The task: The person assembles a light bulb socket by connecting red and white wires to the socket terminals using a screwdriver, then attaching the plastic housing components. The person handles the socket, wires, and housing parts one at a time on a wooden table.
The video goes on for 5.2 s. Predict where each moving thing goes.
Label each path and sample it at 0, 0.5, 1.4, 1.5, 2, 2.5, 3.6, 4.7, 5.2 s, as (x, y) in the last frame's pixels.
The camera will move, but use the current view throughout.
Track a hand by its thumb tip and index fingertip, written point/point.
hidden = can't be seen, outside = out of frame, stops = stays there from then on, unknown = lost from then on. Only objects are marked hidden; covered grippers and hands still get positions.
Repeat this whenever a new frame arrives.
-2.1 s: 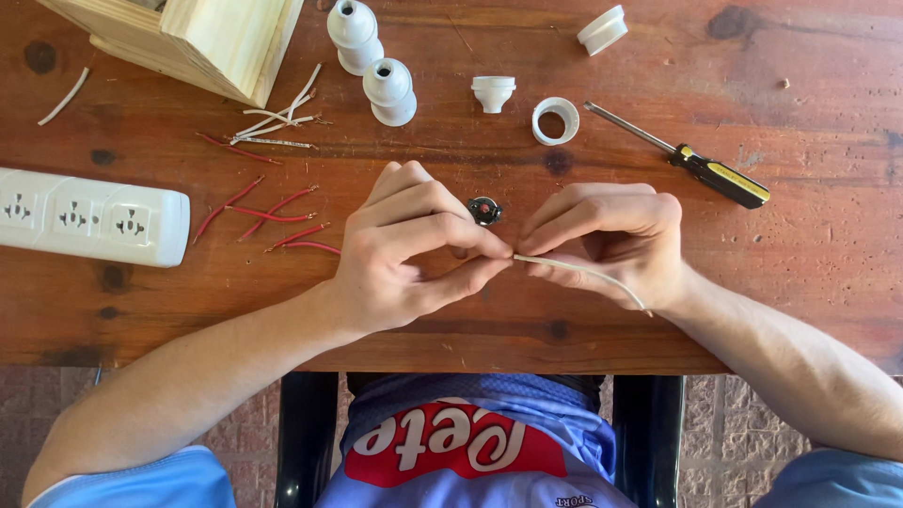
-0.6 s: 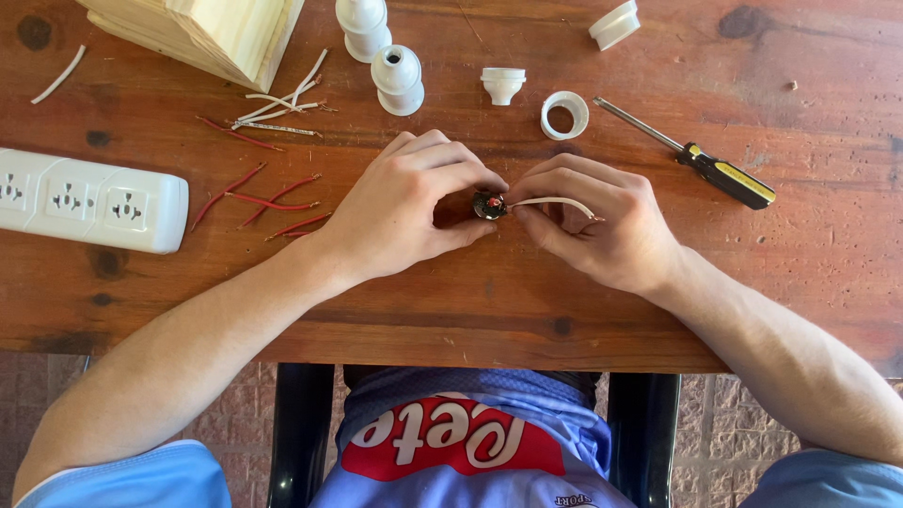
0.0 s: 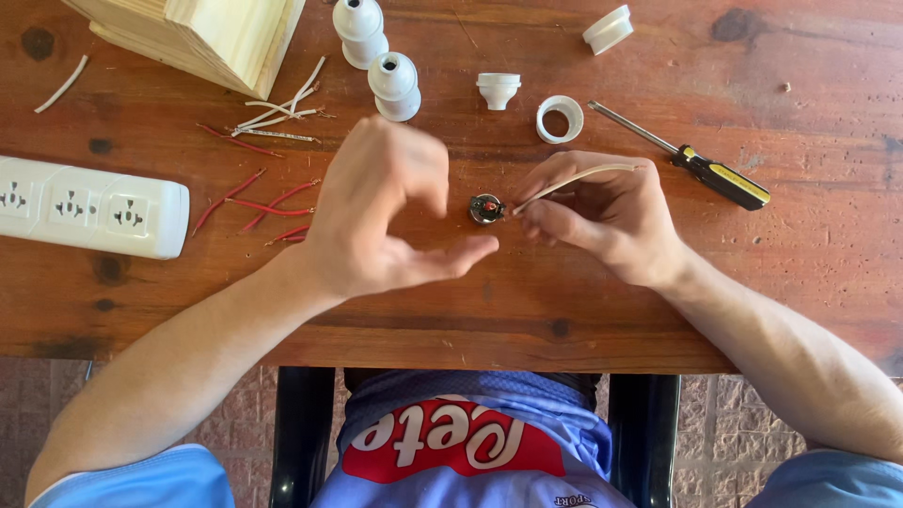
short white wire: (576, 176) (575, 213) (575, 239) (577, 242) (599, 210) (553, 208) (530, 199) (523, 230) (506, 206)
black socket core with red wire: (485, 209) (485, 209) (485, 209) (485, 209) (485, 209) (485, 209) (487, 212) (486, 214) (471, 191)
left hand: (493, 241)/(439, 210) (506, 248)/(503, 239) (506, 255)/(498, 241) (504, 253)/(496, 243) (523, 276)/(496, 241) (477, 244)/(489, 173) (486, 229)/(489, 199) (488, 229)/(491, 199) (477, 206)/(468, 180)
right hand: (531, 212)/(522, 205) (533, 243)/(526, 236) (538, 263)/(525, 247) (541, 264)/(527, 249) (539, 229)/(538, 224) (518, 213)/(514, 204) (513, 212)/(509, 205) (504, 228)/(502, 212) (606, 145)/(607, 121)

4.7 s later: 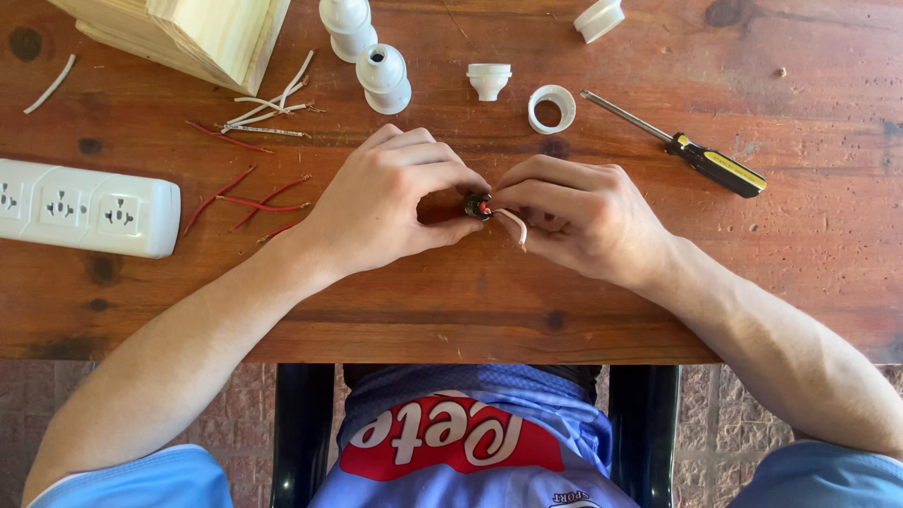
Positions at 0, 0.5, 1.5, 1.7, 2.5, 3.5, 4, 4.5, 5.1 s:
short white wire: (516, 222) (499, 197) (486, 168) stops
black socket core with red wire: (478, 206) (463, 183) (452, 167) stops
black and yellow screwdriver: (686, 148) (686, 148) (615, 169) (604, 172) (601, 168) (602, 173) (605, 158) (611, 167) (610, 173)
left hand: (481, 221)/(484, 190) (470, 198)/(460, 172) (463, 191)/(464, 158) (464, 189)/(463, 158) (465, 192)/(467, 156) stops
right hand: (497, 219)/(495, 203) (599, 133)/(599, 109) (619, 183)/(616, 150) (607, 186)/(604, 156) (596, 184)/(608, 150) (630, 182)/(622, 151) (638, 170)/(630, 138) (630, 186)/(639, 147) (631, 195)/(659, 173)

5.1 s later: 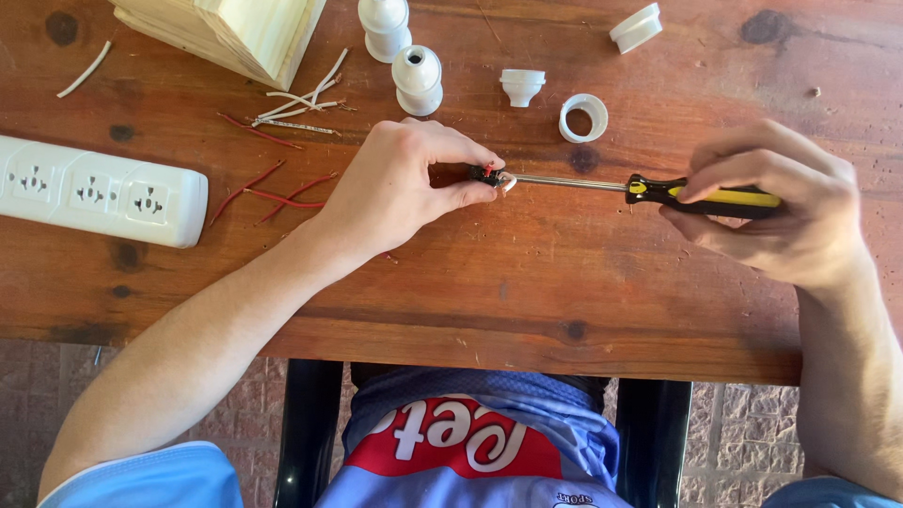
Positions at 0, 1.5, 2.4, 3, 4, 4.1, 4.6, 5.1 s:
black and yellow screwdriver: (642, 189) (637, 200) (638, 194) (627, 209) (625, 205) (628, 207) (632, 190) (625, 206)
right hand: (660, 211)/(690, 190) (660, 205)/(664, 201) (641, 206)/(647, 184) (629, 198)/(693, 231) (639, 180)/(642, 217) (635, 245)/(642, 201) (627, 204)/(655, 185) (626, 219)/(622, 197)

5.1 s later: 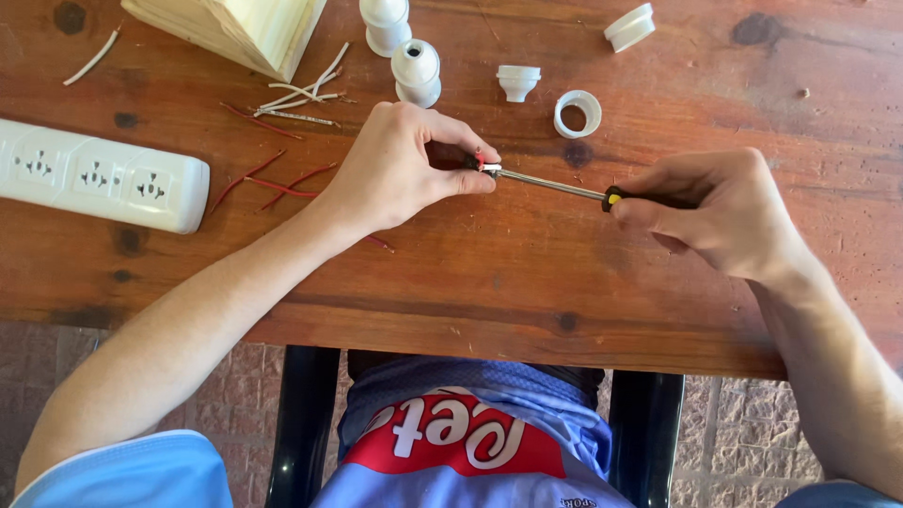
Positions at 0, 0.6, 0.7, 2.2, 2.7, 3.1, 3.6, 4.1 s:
black and yellow screwdriver: (618, 200) (628, 203) (632, 201) (621, 223) (612, 219) (621, 202) (683, 175) (713, 127)
right hand: (619, 213)/(616, 192) (621, 241)/(610, 191) (619, 231)/(620, 191) (620, 254)/(622, 200) (605, 227)/(624, 203) (619, 194)/(616, 191) (666, 173)/(653, 168) (701, 126)/(702, 114)

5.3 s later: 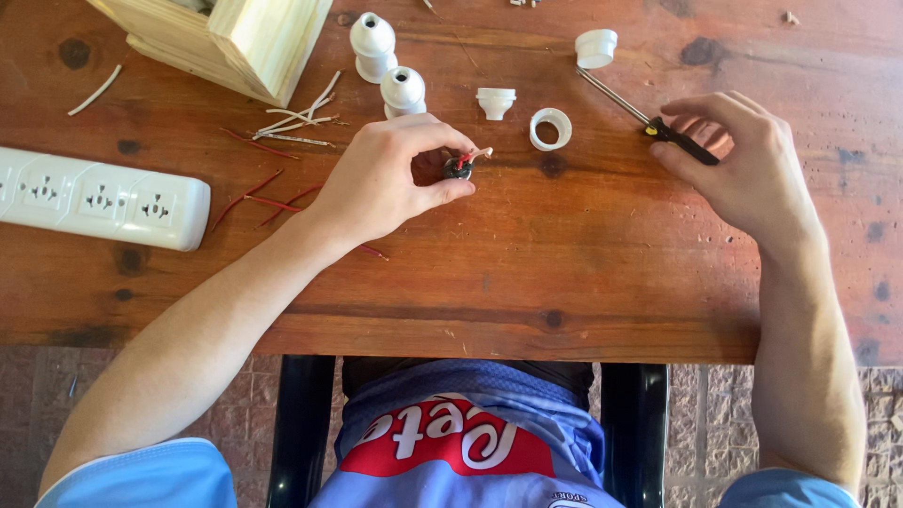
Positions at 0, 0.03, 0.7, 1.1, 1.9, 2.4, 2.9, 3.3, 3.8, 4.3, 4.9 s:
short white wire: (480, 152) (479, 154) (476, 153) (476, 153) (484, 131) (475, 128) (476, 127) (474, 123) (489, 140) (500, 161) (494, 164)
white socket cap with narrow neck: (495, 102) (495, 102) (495, 102) (495, 102) (495, 102) (505, 116) (499, 156) (494, 190) (529, 157) (550, 143) (535, 155)
left hand: (474, 192)/(474, 159) (474, 193)/(473, 159) (365, 75)/(400, 87) (464, 196)/(466, 128) (460, 191)/(468, 134) (454, 183)/(458, 124) (452, 182)/(458, 125) (449, 186)/(458, 127) (459, 194)/(468, 150) (454, 196)/(469, 163) (452, 187)/(472, 158)
right hand: (657, 151)/(660, 116) (657, 151)/(659, 116) (604, 169)/(606, 140) (543, 114)/(547, 38) (503, 146)/(496, 125) (505, 150)/(490, 124) (510, 161)/(496, 150) (505, 187)/(487, 175) (518, 184)/(528, 133) (536, 177)/(560, 119) (520, 182)/(539, 134)

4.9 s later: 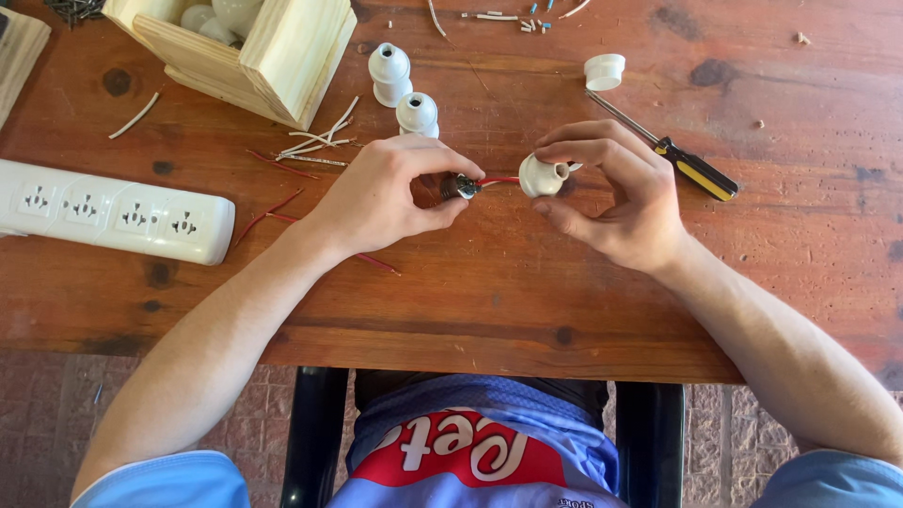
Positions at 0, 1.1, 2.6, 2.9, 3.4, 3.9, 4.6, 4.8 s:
black socket core with red wire: (460, 186) (451, 173) (460, 186) (460, 196) (459, 211) hidden hidden hidden
white socket cap with narrow neck: (542, 175) (553, 177) (544, 196) (533, 201) (524, 215) stops
left hand: (463, 205)/(482, 177) (458, 190)/(470, 165) (467, 205)/(479, 178) (465, 216)/(480, 185) (498, 222)/(501, 211) stops
right hand: (527, 200)/(545, 155) (539, 198)/(550, 161) (530, 217)/(540, 187) (520, 219)/(530, 192) (510, 241)/(520, 207) (512, 250)/(521, 209) (505, 243)/(514, 207) (505, 248)/(514, 208)

